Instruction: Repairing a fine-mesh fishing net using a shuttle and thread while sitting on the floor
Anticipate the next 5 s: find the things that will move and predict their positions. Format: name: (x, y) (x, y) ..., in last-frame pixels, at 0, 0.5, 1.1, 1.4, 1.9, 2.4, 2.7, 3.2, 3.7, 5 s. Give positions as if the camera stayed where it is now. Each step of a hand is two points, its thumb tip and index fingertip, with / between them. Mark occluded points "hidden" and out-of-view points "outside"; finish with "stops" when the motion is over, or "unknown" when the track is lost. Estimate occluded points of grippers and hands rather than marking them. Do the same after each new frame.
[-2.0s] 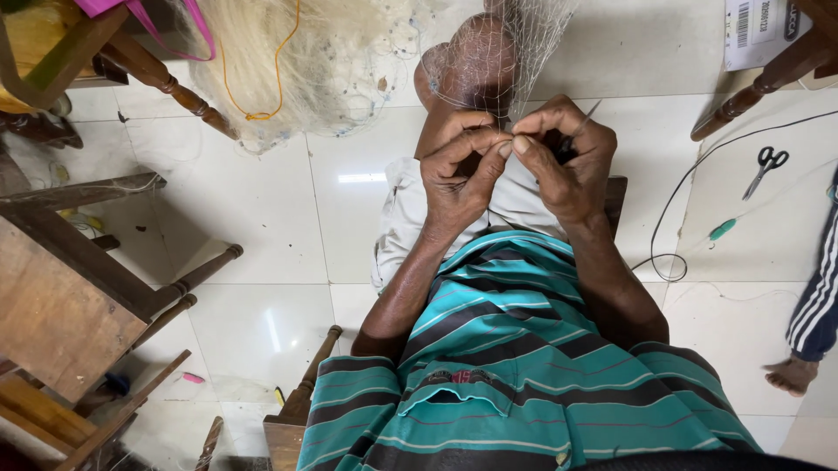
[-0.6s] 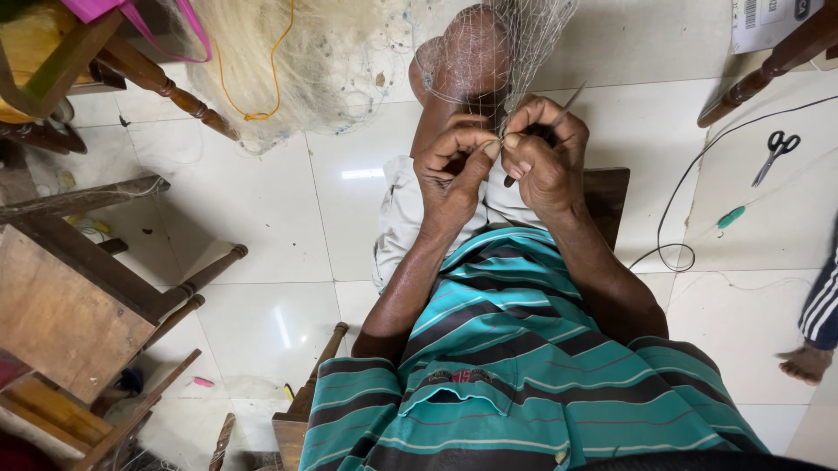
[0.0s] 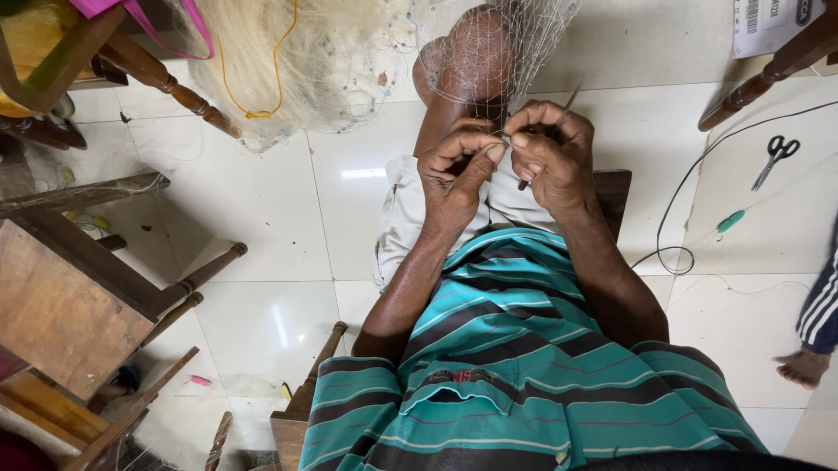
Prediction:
fine-mesh fishing net: (521, 58) (528, 59) (522, 58) (518, 57) (521, 55) (523, 62) (515, 58) (503, 53) (499, 46) (498, 55)
small knife: (551, 135) (561, 133) (554, 135) (552, 137) (553, 138) (646, 172) (616, 207) (595, 210) hidden hidden
pink netting shuttle: hidden hidden hidden hidden hidden (584, 164) (584, 164) (584, 164) (584, 164) (603, 155)
left hand: (504, 151)/(504, 146) (506, 149)/(505, 146) (493, 140)/(494, 133) (487, 142)/(489, 135) (488, 138)/(488, 131) (500, 136)/(501, 130) (496, 128)/(497, 120) (482, 130)/(483, 126) stops
right hand: (517, 139)/(511, 126) (517, 129)/(518, 129) (512, 130)/(513, 137) (512, 133)/(512, 135) (510, 136)/(512, 140) (654, 164)/(641, 168) (623, 210)/(617, 202) (602, 219)/(597, 210) (597, 219)/(589, 212) (609, 126)/(595, 139)

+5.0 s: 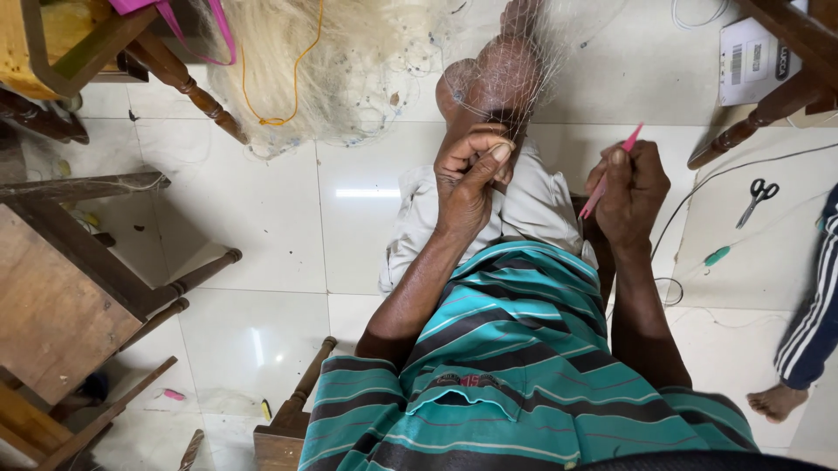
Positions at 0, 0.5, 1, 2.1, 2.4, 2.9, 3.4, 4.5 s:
fine-mesh fishing net: (524, 71) (532, 71) (525, 77) (535, 84) (535, 83) (535, 80) (534, 78) (543, 77)
pink netting shuttle: (610, 173) (568, 140) (574, 153) (574, 153) (574, 153) (571, 158) (573, 154) (588, 159)
left hand: (504, 146)/(507, 138) (513, 151)/(515, 141) (505, 142)/(507, 132) (502, 163)/(502, 154) (502, 163)/(502, 154) (494, 159)/(494, 152) (505, 153)/(504, 124) (523, 140)/(527, 126)
right hand: (618, 147)/(602, 159) (539, 135)/(531, 125) (544, 148)/(548, 143) (540, 150)/(548, 143) (540, 150)/(549, 145) (537, 151)/(542, 147) (536, 149)/(542, 146) (550, 152)/(556, 150)

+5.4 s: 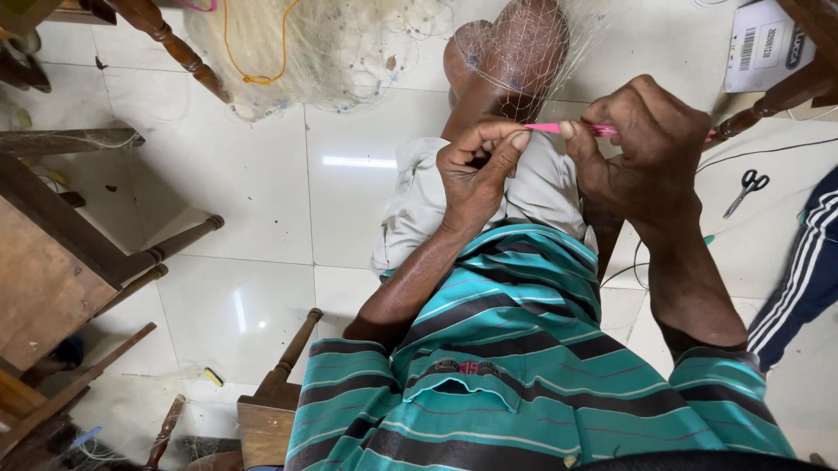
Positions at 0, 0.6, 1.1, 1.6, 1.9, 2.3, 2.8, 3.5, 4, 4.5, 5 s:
fine-mesh fishing net: (540, 60) (557, 70) (573, 49) (570, 46) (565, 49) (562, 53) (568, 54) (592, 58) (598, 62) (585, 66) (583, 68)
pink netting shuttle: (609, 131) (568, 150) (541, 150) (639, 189) (583, 153) (576, 174) (577, 184) (577, 207) (580, 211) (575, 205) (570, 207)
left hand: (523, 142)/(523, 137) (543, 170)/(539, 159) (552, 165)/(548, 156) (538, 137)/(540, 132) (537, 139)/(537, 131) (542, 138)/(542, 130) (544, 143)/(544, 133) (563, 161)/(565, 156) (562, 166)/(564, 163) (550, 166)/(551, 162) (548, 170)/(551, 166)
right hand: (574, 117)/(595, 127) (558, 145)/(583, 140) (517, 148)/(526, 163) (618, 198)/(618, 187) (551, 152)/(565, 107) (532, 165)/(534, 146) (554, 166)/(535, 181) (555, 189)/(541, 216) (557, 194)/(539, 218) (545, 191)/(533, 214) (540, 193)/(530, 216)

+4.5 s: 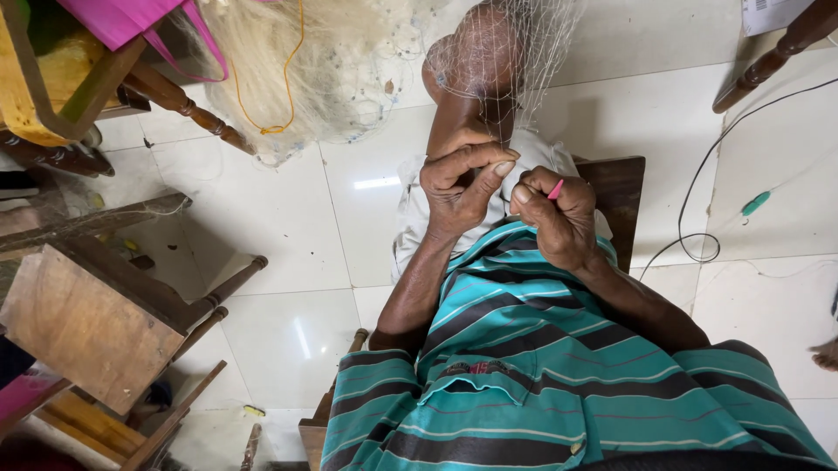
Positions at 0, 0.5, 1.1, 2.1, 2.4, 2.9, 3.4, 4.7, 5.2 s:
pink netting shuttle: (551, 196) (545, 199) (545, 197) (591, 163) (576, 163) (468, 262) (427, 332) (326, 331) (323, 333)
left hand: (510, 164)/(511, 161) (509, 169)/(512, 165) (509, 168)/(509, 166) (520, 162)/(519, 162) (523, 162)/(519, 155) (510, 150)/(507, 156) (494, 144)/(497, 148) (493, 163)/(497, 157) (491, 158)/(492, 149)
right hand: (517, 189)/(512, 212) (512, 191)/(509, 214) (516, 193)/(507, 212) (543, 156)/(542, 168) (523, 150)/(519, 162) (443, 243)/(442, 244) (401, 314)/(403, 321) (303, 348)/(301, 348) (305, 348)/(301, 348)

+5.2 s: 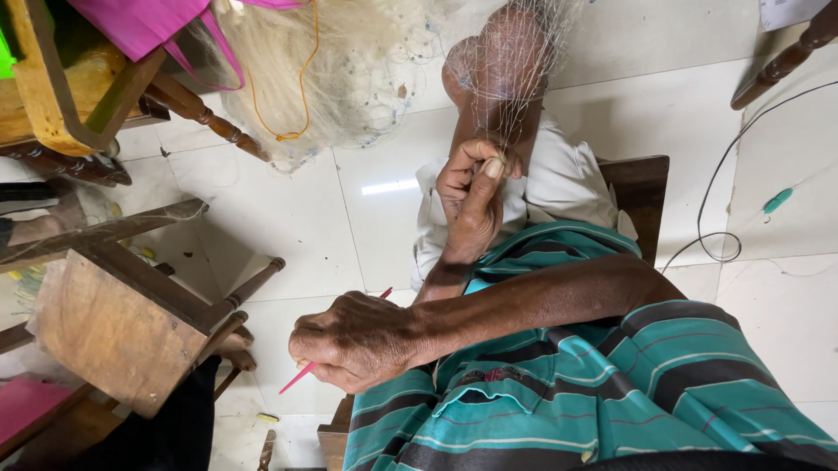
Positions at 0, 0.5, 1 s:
pink netting shuttle: (335, 341) (336, 357) (342, 379)
right hand: (318, 356)/(314, 357) (320, 378)/(317, 376) (329, 406)/(339, 397)

